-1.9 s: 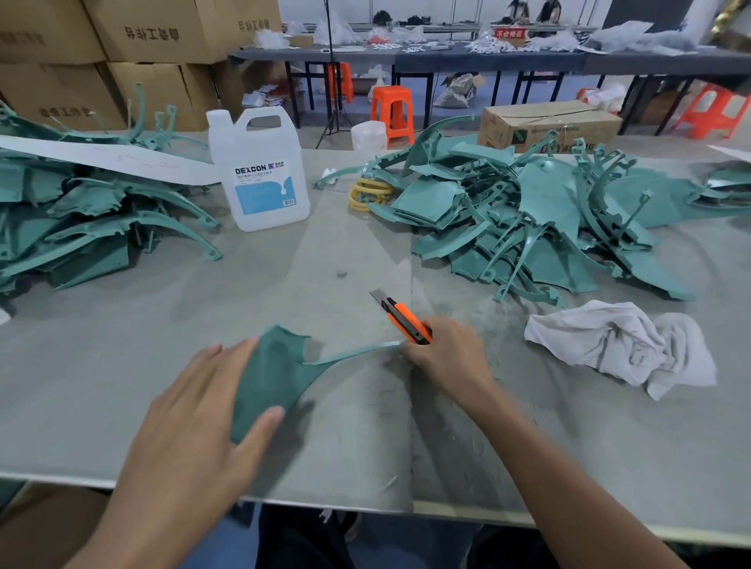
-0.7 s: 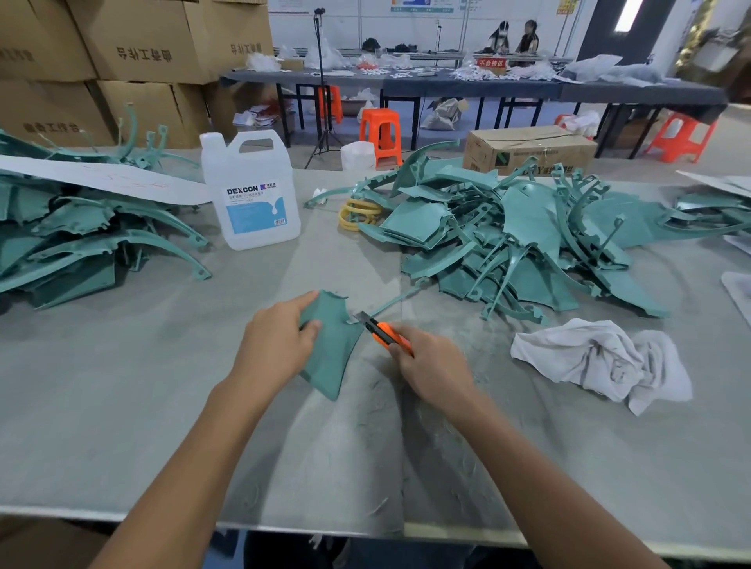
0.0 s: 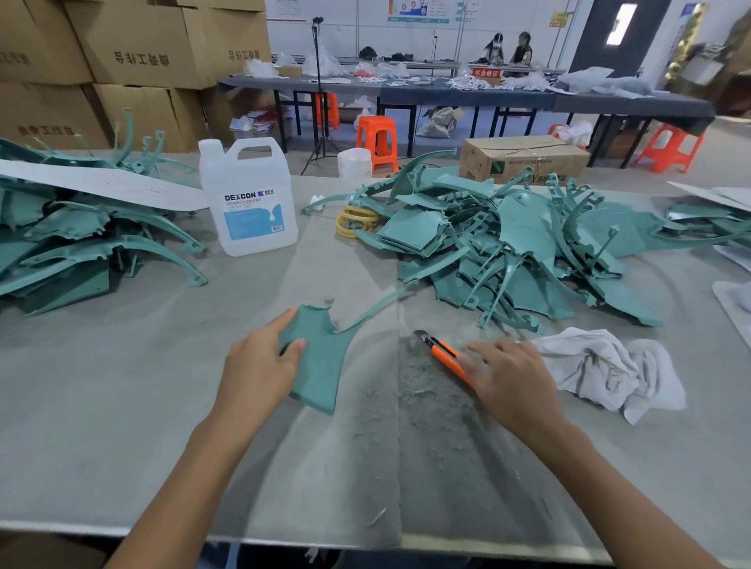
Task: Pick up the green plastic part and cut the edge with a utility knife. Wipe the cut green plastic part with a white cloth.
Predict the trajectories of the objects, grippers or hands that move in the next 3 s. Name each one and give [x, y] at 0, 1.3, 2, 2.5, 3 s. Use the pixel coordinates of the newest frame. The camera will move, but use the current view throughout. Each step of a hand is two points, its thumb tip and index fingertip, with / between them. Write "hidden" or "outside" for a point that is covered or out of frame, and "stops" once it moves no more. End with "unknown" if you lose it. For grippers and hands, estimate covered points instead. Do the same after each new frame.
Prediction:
green plastic part with curved arm: [318, 354] [396, 417] [363, 349] [352, 398] [389, 380]
orange and black utility knife: [448, 359] [491, 390] stops
white cloth: [610, 371] [439, 319] [342, 387] [349, 342] [458, 311]
left hand: [299, 337]/[294, 302] [373, 414]/[391, 382] [322, 346]/[344, 335] [324, 342]/[360, 333] [407, 372]/[353, 315]
right hand: [467, 354]/[465, 355] [455, 310]/[441, 294] [330, 430]/[326, 370] [366, 390]/[353, 333] [416, 340]/[389, 328]

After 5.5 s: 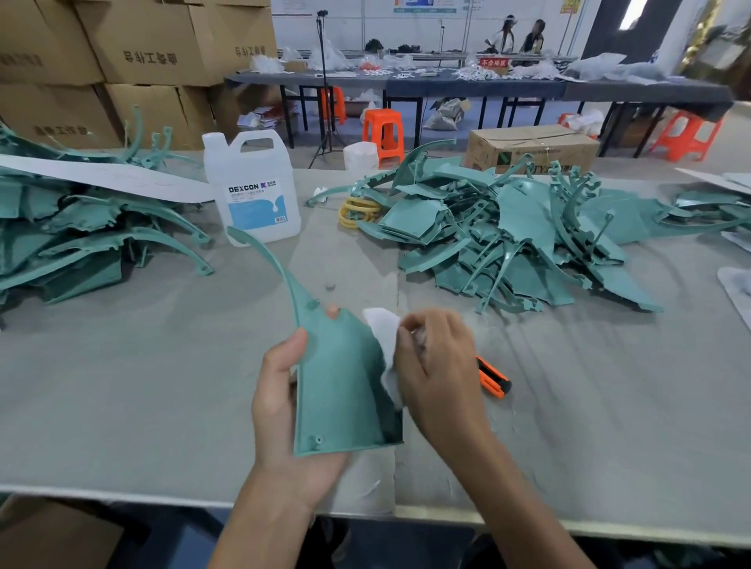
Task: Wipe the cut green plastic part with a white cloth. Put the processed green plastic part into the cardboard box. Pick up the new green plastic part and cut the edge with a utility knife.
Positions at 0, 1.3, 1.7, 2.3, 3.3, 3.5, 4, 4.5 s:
orange and black utility knife: [489, 375] [489, 375] [489, 375] [489, 375] [489, 375] [489, 375] [450, 343] [453, 359]
white cloth: [386, 344] hidden hidden [561, 372] stops
green plastic part with curved arm: hidden hidden hidden hidden [386, 301] [356, 315] [329, 366] [325, 353]

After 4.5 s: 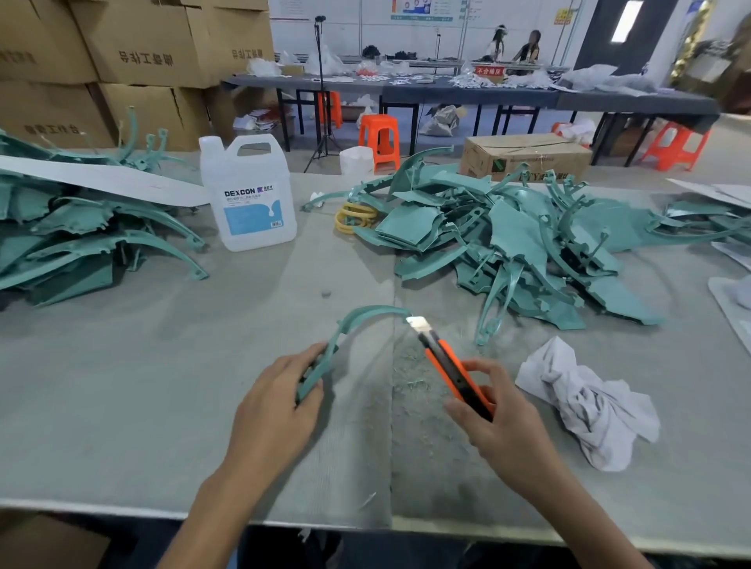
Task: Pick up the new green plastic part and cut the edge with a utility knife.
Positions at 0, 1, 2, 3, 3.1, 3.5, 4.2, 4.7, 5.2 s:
orange and black utility knife: [452, 370] [390, 388] [416, 320] [400, 352] [395, 361] [406, 340] [467, 329] [476, 337] [374, 394]
green plastic part with curved arm: [322, 361] [328, 372] [329, 366] [334, 378] [333, 380] [343, 378] [314, 377] [310, 429] [331, 416]
left hand: [317, 380]/[323, 342] [324, 379]/[332, 362] [326, 374]/[329, 357] [326, 389]/[324, 353] [326, 388]/[328, 353] [327, 400]/[331, 354] [316, 383]/[317, 380] [348, 412]/[318, 366] [362, 436]/[323, 382]
right hand: [443, 400]/[455, 372] [409, 408]/[402, 404] [424, 322]/[433, 347] [410, 354]/[410, 360] [410, 363]/[409, 368] [413, 338]/[418, 349] [476, 332]/[483, 356] [475, 352]/[478, 351] [383, 405]/[374, 369]

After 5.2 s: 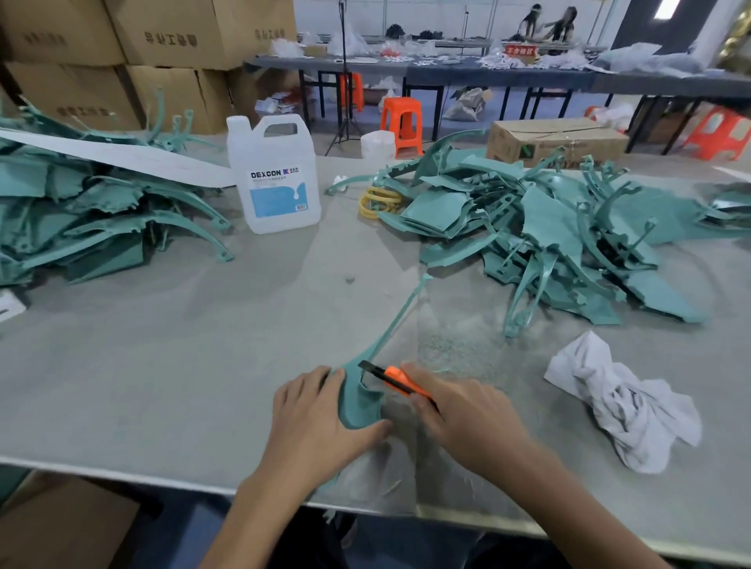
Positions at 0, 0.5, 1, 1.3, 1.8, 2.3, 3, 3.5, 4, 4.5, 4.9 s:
orange and black utility knife: [400, 381] [433, 300] [442, 304] [412, 354] [477, 293] [462, 325] [471, 303] [476, 314] [455, 323] [471, 298] [468, 301]
green plastic part with curved arm: [356, 401] [360, 396] [360, 396] [361, 397] [350, 404] [306, 406] stops
left hand: [388, 423]/[348, 367] [388, 412]/[348, 364] [390, 413]/[350, 372] [390, 415]/[353, 377] [377, 424]/[340, 359] [391, 332]/[390, 347] stops
right hand: [409, 393]/[400, 356] [454, 315]/[445, 285] [451, 317]/[441, 290] [421, 366]/[408, 340] [477, 309]/[472, 310] [459, 340]/[454, 315] [472, 316]/[462, 309] [478, 325]/[473, 299] [468, 336]/[461, 307] [481, 313]/[478, 283] [481, 314]/[475, 286]

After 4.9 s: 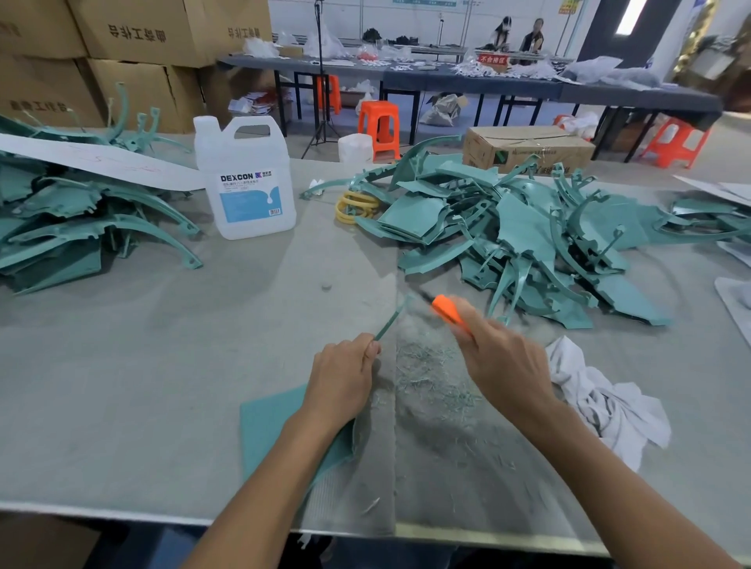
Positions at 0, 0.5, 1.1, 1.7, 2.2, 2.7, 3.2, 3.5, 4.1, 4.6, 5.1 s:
orange and black utility knife: [446, 310] [479, 293] [407, 395] [398, 392] [400, 391] [417, 390] [417, 396] [419, 387] [420, 380] [424, 373] [434, 384]
green plastic part with curved arm: [276, 424] [353, 408] [349, 386] [349, 387] [348, 388] [338, 384] [350, 366] [352, 364] [351, 363] [350, 363] [358, 364]
left hand: [368, 339]/[370, 359] [365, 342]/[353, 320] [375, 410]/[335, 364] [377, 409]/[338, 367] [373, 410]/[336, 369] [361, 416]/[329, 374] [365, 403]/[341, 358] [365, 404]/[341, 357] [366, 401]/[342, 355] [369, 398]/[340, 357] [364, 396]/[346, 363]
right hand: [459, 322]/[453, 294] [446, 319]/[459, 324] [416, 399]/[408, 379] [409, 401]/[403, 379] [408, 397]/[402, 374] [423, 395]/[421, 375] [430, 407]/[428, 405] [431, 396]/[435, 398] [434, 391]/[430, 387] [435, 385]/[435, 386] [446, 397]/[451, 402]

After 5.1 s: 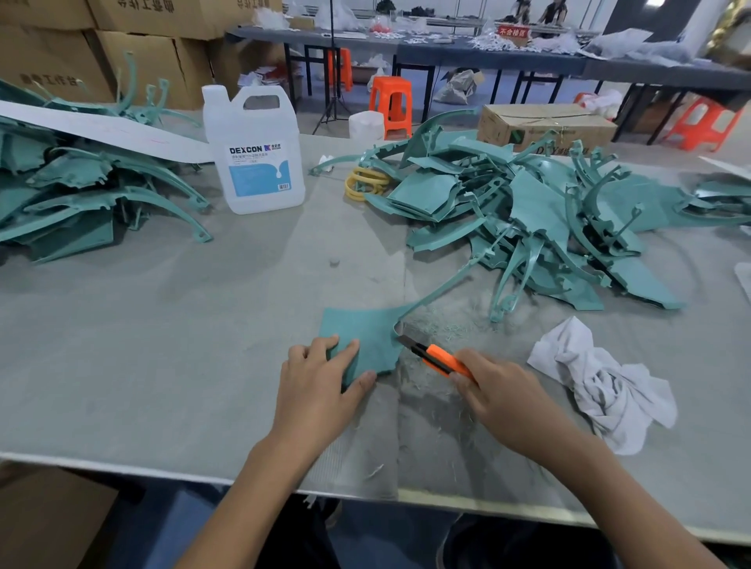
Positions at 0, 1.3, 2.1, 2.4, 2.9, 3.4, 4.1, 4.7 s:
orange and black utility knife: [440, 359] [443, 359] [439, 379] [437, 383] [461, 352] [462, 354] [443, 360] [446, 338]
green plastic part with curved arm: [365, 338] [365, 337] [365, 337] [365, 337] [372, 358] [374, 342] [376, 339] [371, 325]
left hand: [370, 369]/[353, 337] [366, 367]/[353, 337] [367, 366]/[353, 337] [367, 366]/[353, 338] [370, 377]/[353, 345] [376, 381]/[359, 339] [377, 369]/[359, 334] [356, 345]/[364, 325]
right hand: [451, 372]/[456, 377] [454, 371]/[461, 376] [453, 391]/[450, 384] [449, 392]/[451, 386] [469, 372]/[471, 374] [472, 375]/[470, 380] [449, 377]/[448, 389] [451, 357]/[444, 357]

